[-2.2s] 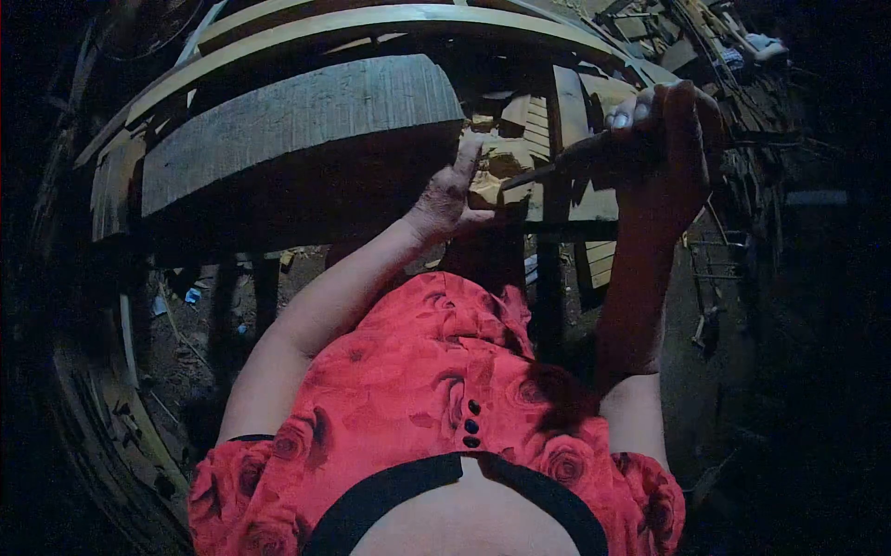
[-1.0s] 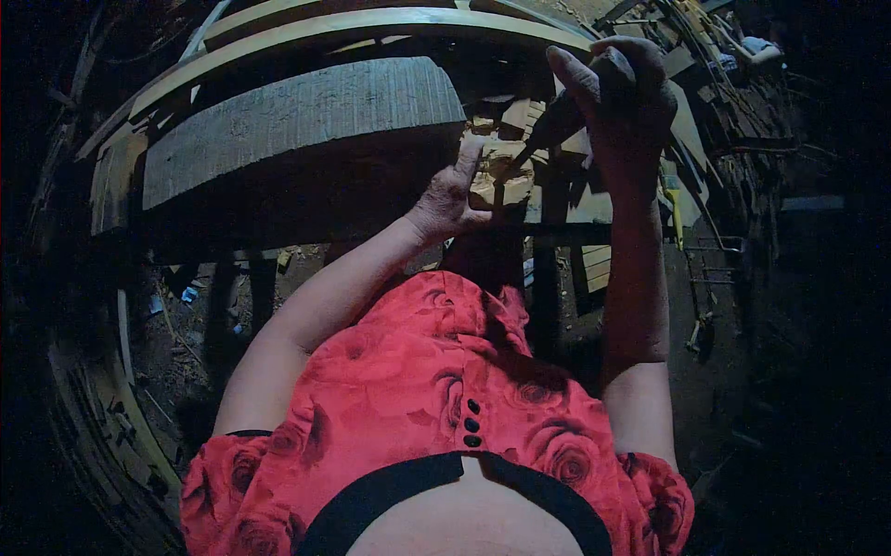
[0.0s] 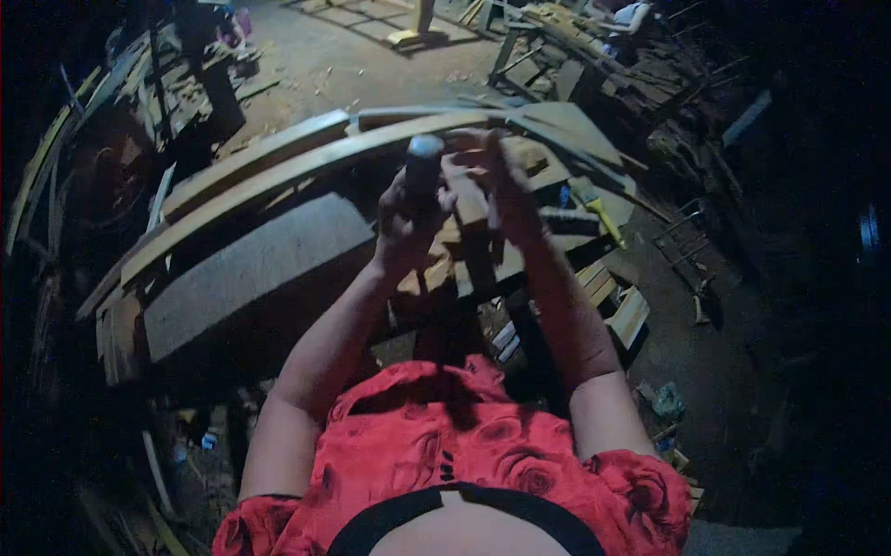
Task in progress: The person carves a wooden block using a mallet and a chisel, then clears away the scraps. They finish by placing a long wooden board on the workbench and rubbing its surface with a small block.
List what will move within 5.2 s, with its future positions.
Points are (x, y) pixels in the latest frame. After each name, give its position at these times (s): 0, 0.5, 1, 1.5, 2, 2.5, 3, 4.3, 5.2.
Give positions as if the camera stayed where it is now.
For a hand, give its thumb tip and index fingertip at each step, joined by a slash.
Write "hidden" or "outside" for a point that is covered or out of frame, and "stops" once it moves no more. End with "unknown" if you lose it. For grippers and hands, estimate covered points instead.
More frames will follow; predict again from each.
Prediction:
chisel with a dark handle: (422, 185) (415, 184) (443, 188) (441, 190) (440, 195) (411, 195) (325, 231) (367, 190) (394, 186)
rectangular wooden mallet: (469, 199) (463, 183) (627, 47) (481, 154) (480, 109) (490, 128) (465, 203) stops
left hand: (453, 200)/(438, 178) (446, 194)/(432, 185) (464, 212)/(454, 179) (460, 211)/(450, 187) (460, 208)/(449, 190) (443, 214)/(433, 191) (364, 219)/(362, 219) (404, 182)/(389, 187) (427, 190)/(413, 188)
right hand: (481, 145)/(451, 141) (450, 207)/(474, 175) (558, 154)/(552, 100) (524, 184)/(517, 137) (523, 161)/(512, 137) (492, 174)/(505, 158) (458, 228)/(488, 197) (422, 294)/(440, 253) (443, 254)/(458, 217)

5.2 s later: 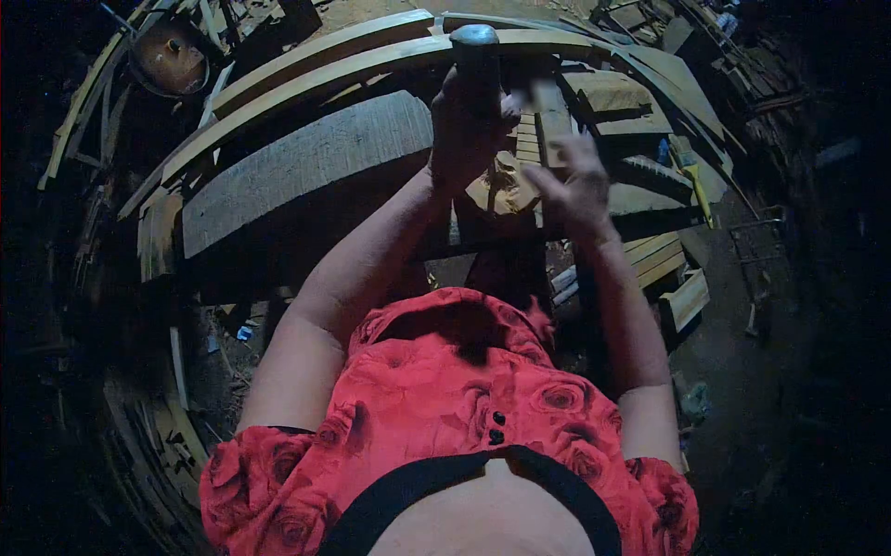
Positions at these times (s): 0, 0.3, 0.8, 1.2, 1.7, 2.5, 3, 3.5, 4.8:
chisel with a dark handle: (477, 86) (496, 87) (509, 87) (504, 84) (500, 86) (478, 78) (487, 79) (593, 163) (521, 82)
rectangular wooden mallet: (554, 122) (553, 117) outside outside outside (571, 44) (544, 135) (546, 114) (546, 114)
small carved wooden block: (503, 188) (503, 188) (503, 188) (503, 188) (503, 188) (503, 188) (503, 188) (511, 210) (502, 192)
left hand: (518, 98)/(500, 93) (530, 102)/(509, 90) (533, 109)/(517, 75) (525, 108)/(507, 75) (528, 106)/(506, 77) (514, 98)/(490, 78) (523, 105)/(502, 87) (587, 182)/(601, 150) (552, 120)/(535, 100)
right hand: (524, 177)/(548, 138) (528, 149)/(566, 109) (687, 46)/(702, 17) (622, 45)/outside (622, 36)/outside (589, 93)/(597, 73) (538, 176)/(571, 138) (494, 224)/(535, 189) (508, 212)/(536, 178)

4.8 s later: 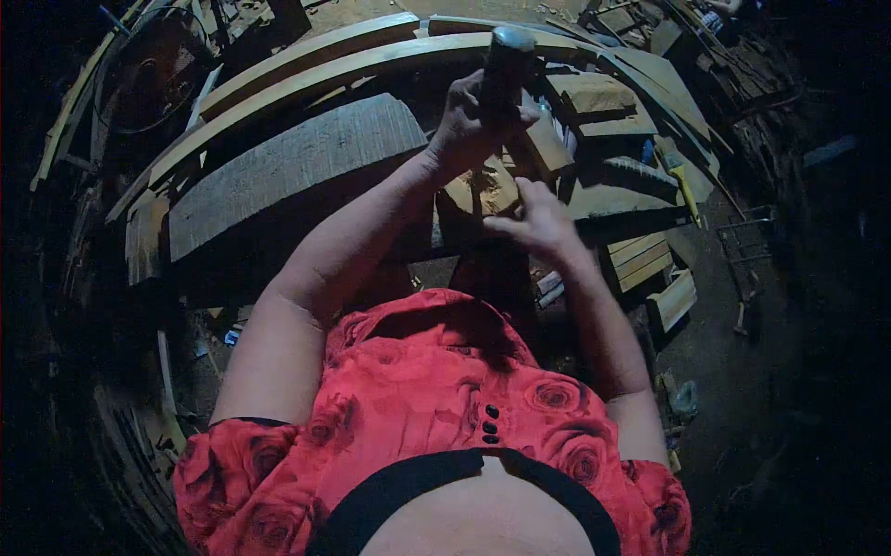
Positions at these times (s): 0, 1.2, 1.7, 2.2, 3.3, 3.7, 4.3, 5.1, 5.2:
chisel with a dark handle: (501, 83) (516, 98) (499, 82) (437, 110) (565, 246) (648, 182) (580, 143) stops
rectangular wooden mallet: (543, 139) outside (645, 7) (527, 106) stops
small carved wooden block: (483, 193) (486, 194) (486, 194) (486, 194) (501, 198) (499, 185) (496, 171) (484, 161) (483, 160)
left hand: (532, 120)/(515, 102) (534, 133)/(535, 98) (521, 119)/(512, 90) (486, 122)/(471, 118) (489, 219)/(494, 169) (489, 221)/(493, 182) (500, 212)/(492, 168) (491, 215)/(481, 170) (489, 214)/(481, 169)
right hand: (489, 213)/(518, 179) (617, 70)/(607, 49) (638, 66)/(624, 31) (531, 127)/(560, 97) (584, 287)/(586, 279) (634, 202)/(629, 211) (569, 168)/(583, 167) (571, 161)/(582, 165) (571, 159)/(583, 164)

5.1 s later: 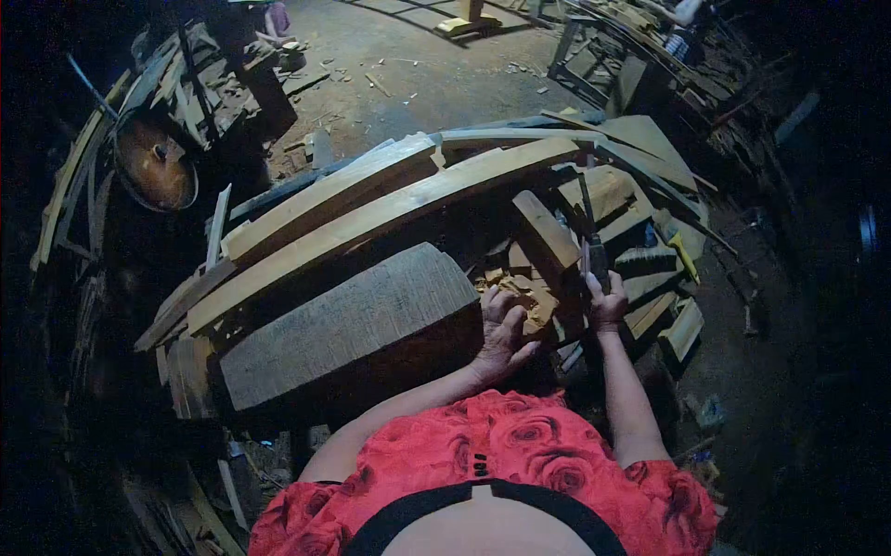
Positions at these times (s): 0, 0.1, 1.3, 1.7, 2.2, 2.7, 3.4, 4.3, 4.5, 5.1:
small carved wooden block: (526, 302) (525, 301) (528, 303) (526, 300) (523, 295) (524, 301) (518, 300) (505, 296) (523, 304) (516, 304)
left hand: (536, 344)/(525, 311) (535, 345)/(525, 311) (535, 340)/(536, 314) (535, 341)/(540, 316) (544, 345)/(536, 312) (544, 347)/(533, 316) (541, 345)/(533, 310) (523, 331)/(526, 307) (537, 349)/(543, 321) unknown
right hand: (591, 274)/(599, 272) (591, 274)/(600, 272) (588, 273)/(591, 274) (568, 270)/(597, 246) (744, 494)/(724, 457) unknown

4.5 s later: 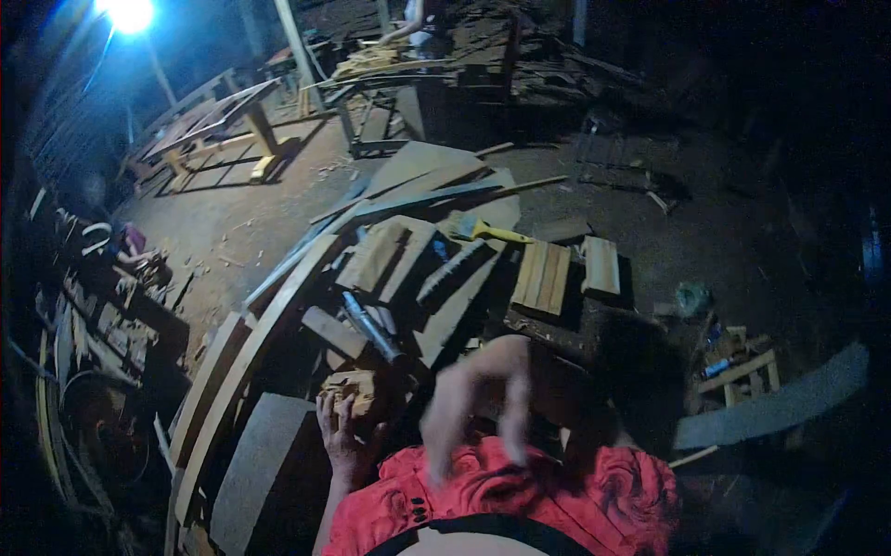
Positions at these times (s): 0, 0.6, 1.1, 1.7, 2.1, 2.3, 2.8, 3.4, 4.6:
chisel with a dark handle: (372, 329) (361, 325) (362, 318) (351, 328) stops
rectangular wooden mallet: (336, 332) (336, 332) (336, 332) (336, 332) (336, 332) (336, 332) (336, 332) (326, 331) (353, 346)
right hand: (516, 455)/(436, 471) (365, 335)/(363, 312) (375, 343)/(372, 311) (357, 363)/(349, 326) (359, 363)/(354, 328) (361, 361)/(353, 329) (346, 359)/(342, 325) (316, 342)/(315, 319) (362, 379)/(351, 338)

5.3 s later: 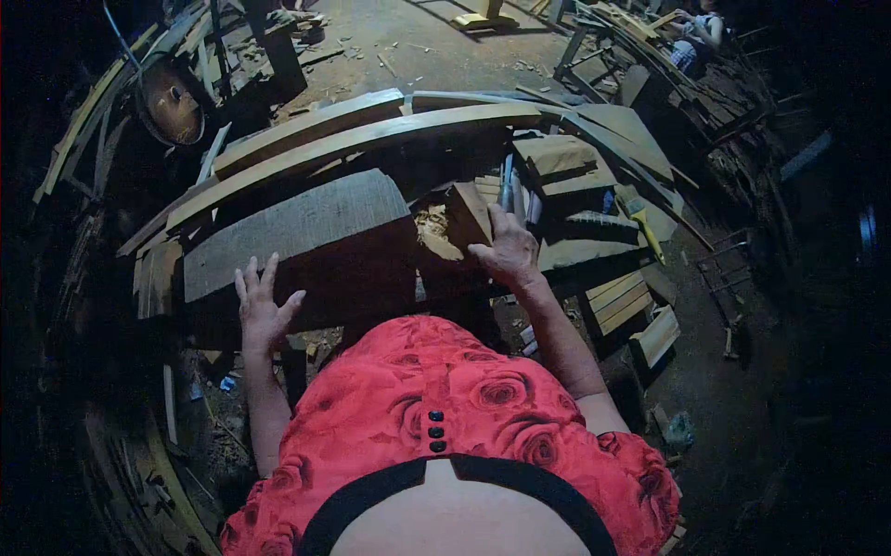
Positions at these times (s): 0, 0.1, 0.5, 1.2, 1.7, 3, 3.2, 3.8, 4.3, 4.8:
rectangular wooden mallet: (471, 218) (471, 214) (469, 171) (453, 174) stops
right hand: (477, 245)/(494, 208) (478, 236)/(492, 201) (464, 194)/(477, 168) (438, 266)/(437, 207) (437, 267)/(440, 209) (441, 246)/(436, 198) (445, 204)/(445, 164) (480, 163)/(493, 131) (481, 132)/(474, 95) (471, 111)/(458, 96)

